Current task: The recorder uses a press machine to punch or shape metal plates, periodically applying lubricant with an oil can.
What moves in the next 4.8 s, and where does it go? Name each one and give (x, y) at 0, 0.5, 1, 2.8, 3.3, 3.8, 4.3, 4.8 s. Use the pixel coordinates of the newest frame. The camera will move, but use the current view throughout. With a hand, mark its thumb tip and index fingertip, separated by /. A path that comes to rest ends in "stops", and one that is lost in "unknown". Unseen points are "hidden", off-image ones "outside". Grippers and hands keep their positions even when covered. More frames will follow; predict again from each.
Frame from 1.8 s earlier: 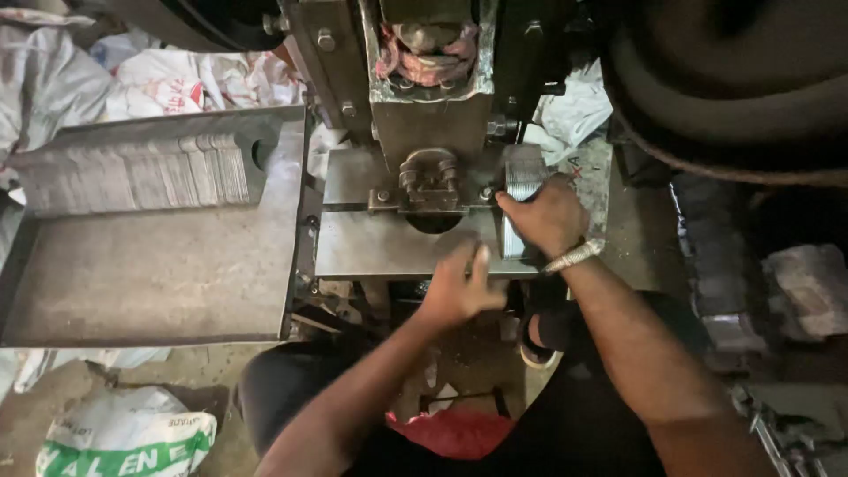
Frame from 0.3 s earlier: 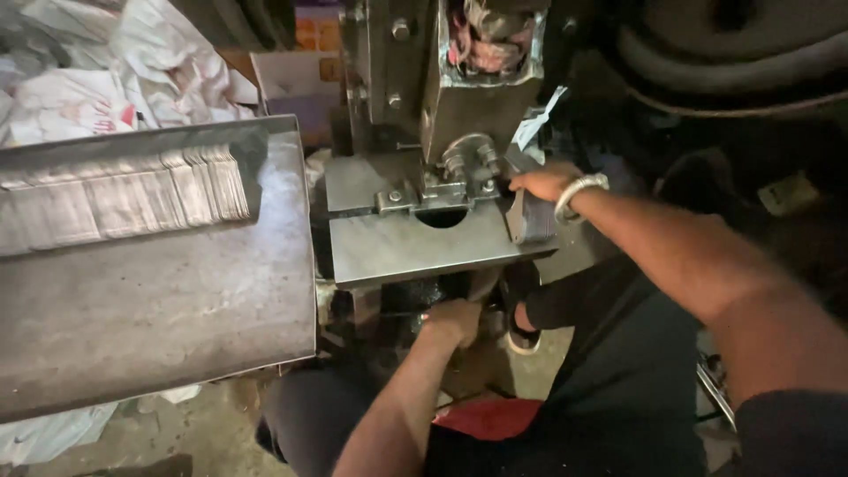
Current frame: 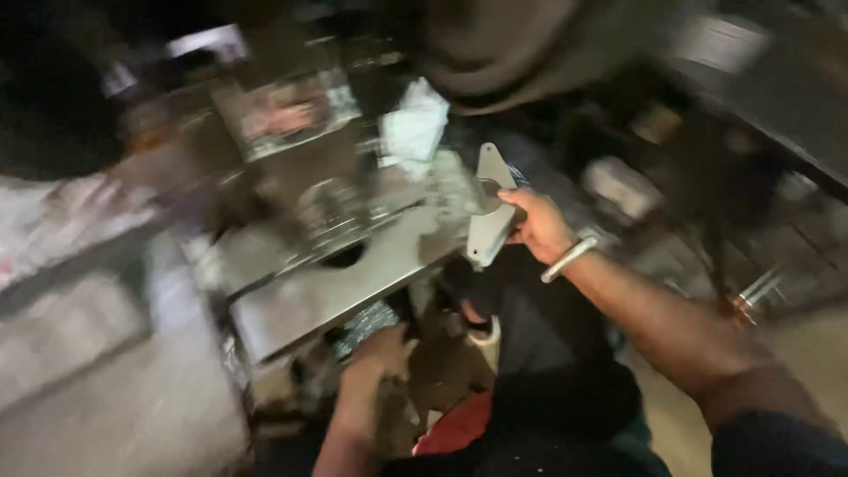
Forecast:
stack of punched metal plates: (493, 205) outside outside hidden hidden hidden hidden hidden
left hand: (415, 358)/(402, 329) (417, 401)/(411, 376) (402, 396)/(401, 368) (386, 417)/(396, 384) (434, 390)/(425, 380) (181, 375)/(186, 370) (81, 319)/(5, 321) (86, 314)/(33, 311)
right hand: (507, 194)/(496, 199) outside outside (839, 217)/outside unknown

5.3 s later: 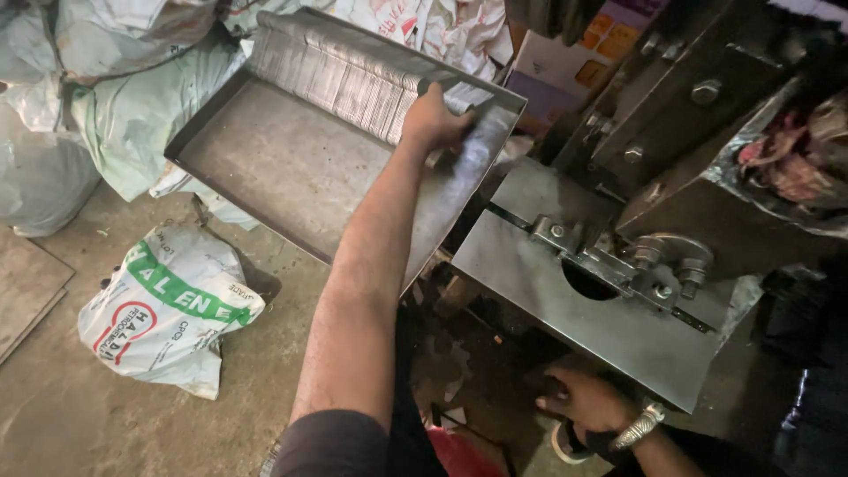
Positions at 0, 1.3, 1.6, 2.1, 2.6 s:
small stack of metal blanks: (457, 103) (440, 177) (491, 191) (505, 221) (515, 228)
left hand: (476, 117)/(439, 97) (450, 196)/(417, 171) (490, 214)/(457, 174) (491, 243)/(509, 204) (526, 267)/(545, 225)
right hand: (541, 403)/(548, 373) (553, 419)/(560, 389) (553, 419)/(559, 382) (569, 430)/(575, 394) (567, 425)/(573, 388)

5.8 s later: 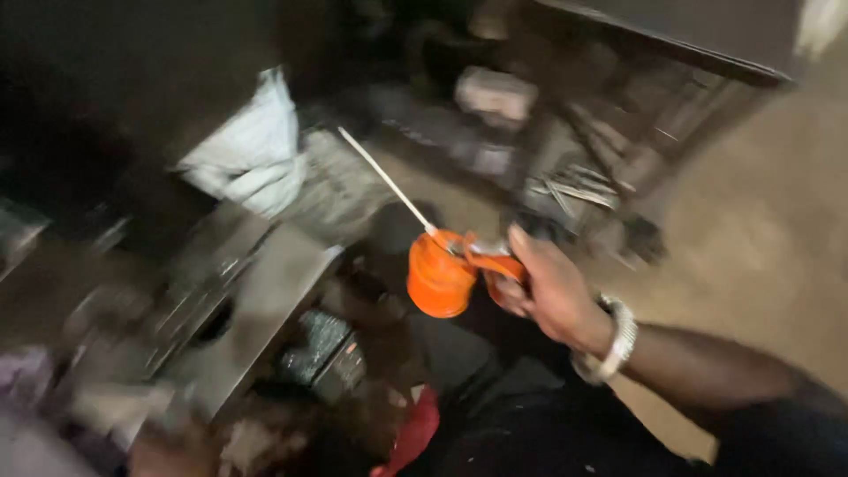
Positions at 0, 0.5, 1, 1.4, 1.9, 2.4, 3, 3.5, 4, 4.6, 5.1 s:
orange oil can: (443, 274) (266, 409) (230, 389) (220, 390) (239, 386) (292, 326) (606, 167) (639, 169) (618, 190) hidden hidden
notched metal plate: hidden hidden hidden hidden hidden hidden hidden hidden hidden (189, 376) (199, 349)
left hand: (208, 424)/(157, 407) (168, 428)/(137, 425) (172, 425)/(137, 422) (170, 427)/(135, 425) (171, 433)/(131, 428) (186, 426)/(151, 421) (181, 429)/(151, 434) (172, 440)/(146, 440) (184, 432)/(154, 425) (229, 406)/(210, 389) (249, 363)/(225, 351)
right hand: (519, 231)/(487, 275) (312, 321)/(325, 347) (282, 313)/(300, 333) (277, 321)/(300, 340) (292, 321)/(314, 336) (374, 245)/(374, 282) (639, 147)/(638, 158) (667, 168)/(665, 169) (625, 199)/(631, 196) unknown

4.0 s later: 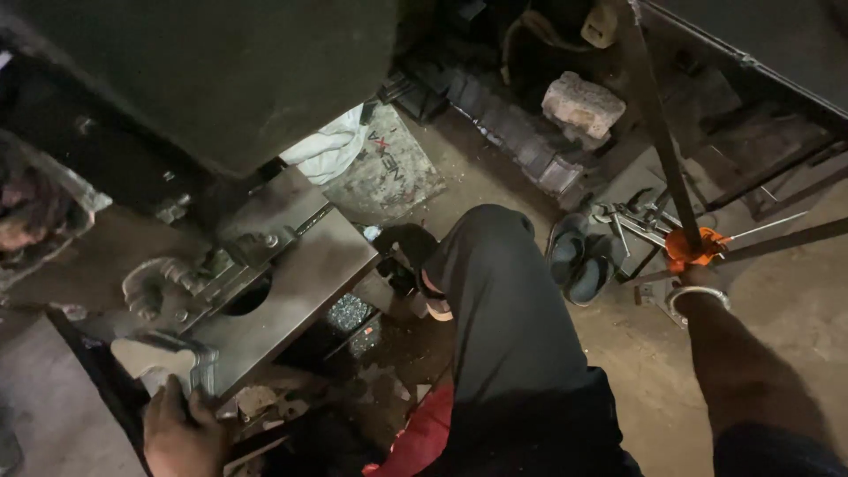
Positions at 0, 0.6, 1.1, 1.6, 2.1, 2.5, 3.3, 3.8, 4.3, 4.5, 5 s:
orange oil can: (693, 248) hidden hidden (660, 269) (660, 269) hidden hidden hidden hidden hidden hidden
notched metal plate: hidden (188, 374) (206, 337) (230, 335) (247, 345) (261, 353) (256, 327) (255, 319) (318, 253) (309, 251) (330, 251)
notched metal plate: hidden hidden hidden hidden hidden hidden hidden (215, 351) (237, 324) stops
left hand: (198, 397)/(174, 383) (244, 394)/(230, 372) (272, 348)/(251, 330) (273, 359)/(266, 344) (274, 348)/(254, 330) (157, 416)/(137, 408) (160, 419)/(135, 403) (237, 396)/(218, 372) (280, 358)/(264, 341) stops

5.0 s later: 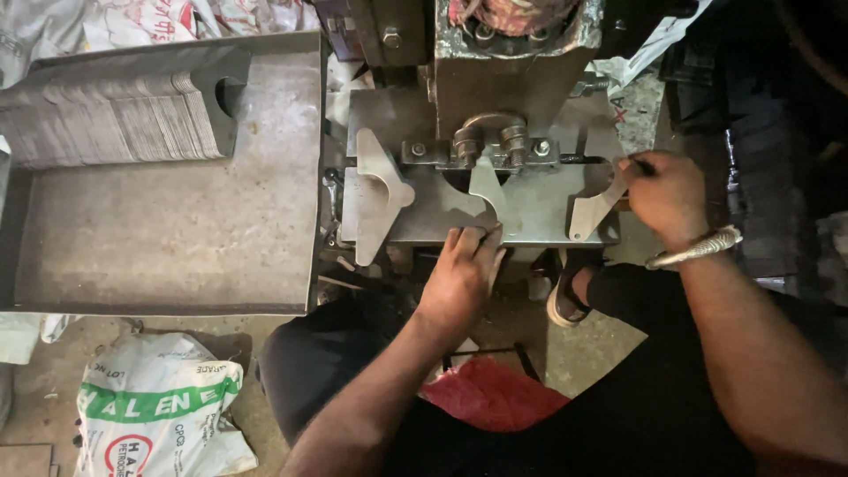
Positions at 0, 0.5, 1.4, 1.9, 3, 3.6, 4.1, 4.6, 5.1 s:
notched metal plate: (604, 200) (584, 188) (585, 166) (585, 166) (585, 166) hidden hidden hidden hidden
notched metal plate: (492, 196) (490, 190) (486, 192) (496, 215) (560, 213) (574, 180) (583, 165) stops
left hand: (501, 257)/(500, 231) (496, 242)/(494, 214) (497, 252)/(489, 227) (399, 236)/(379, 207) (492, 248)/(492, 219) (495, 248)/(497, 221) (496, 258)/(493, 234) (383, 231)/(372, 209) (398, 238)/(395, 208)
right hand: (618, 162)/(625, 163) (596, 150)/(601, 154) (506, 245)/(488, 208) (501, 199)/(495, 214) (573, 204)/(570, 201) (592, 144)/(609, 126) (509, 251)/(492, 220) (497, 191)/(489, 206) (493, 189)/(483, 201)

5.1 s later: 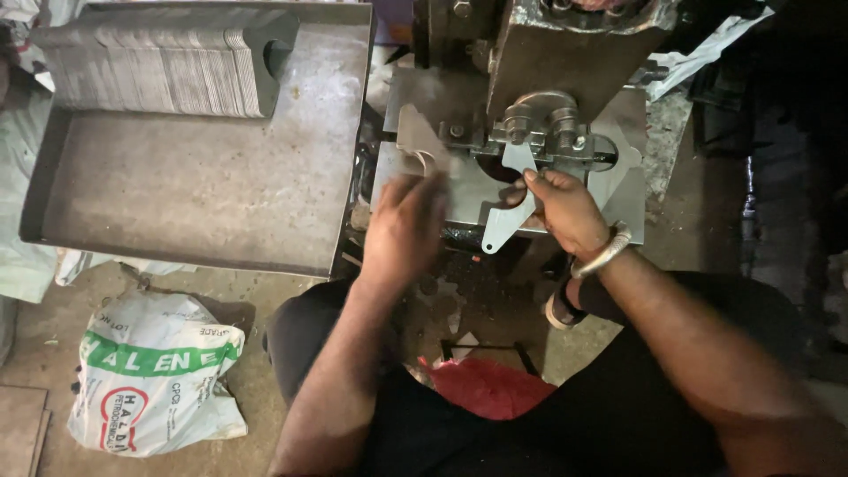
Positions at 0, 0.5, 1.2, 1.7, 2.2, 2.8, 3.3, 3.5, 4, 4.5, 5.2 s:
notched metal plate: (519, 193) (585, 209) (616, 175) (623, 158) (623, 158) (623, 158) (623, 158) (623, 158) (623, 158) (623, 158) hidden
notched metal plate: hidden (524, 178) (531, 176) (525, 182) (521, 215) (523, 208) (519, 194) (518, 194) (520, 196) (595, 206) (613, 176)
notched metal plate: hidden hidden hidden hidden hidden hidden hidden hidden (491, 183) (526, 180) (531, 186)
left hand: (437, 205)/(439, 176) (520, 233)/(526, 205) (530, 226)/(532, 198) (528, 238)/(523, 213) (427, 214)/(417, 181) (416, 212)/(413, 176) (413, 214)/(415, 176) (417, 205)/(420, 167) (477, 235)/(481, 211) (521, 235)/(525, 205) (528, 232)/(527, 201)
right hand: (528, 174)/(516, 186) (603, 204)/(602, 203) (635, 150)/(651, 139) (542, 236)/(528, 207) (530, 192)/(521, 203) (536, 187)/(525, 197) (529, 175)/(520, 184) (529, 174)/(521, 184) (532, 176)/(524, 186) (608, 198)/(606, 198) (625, 158)/(634, 140)

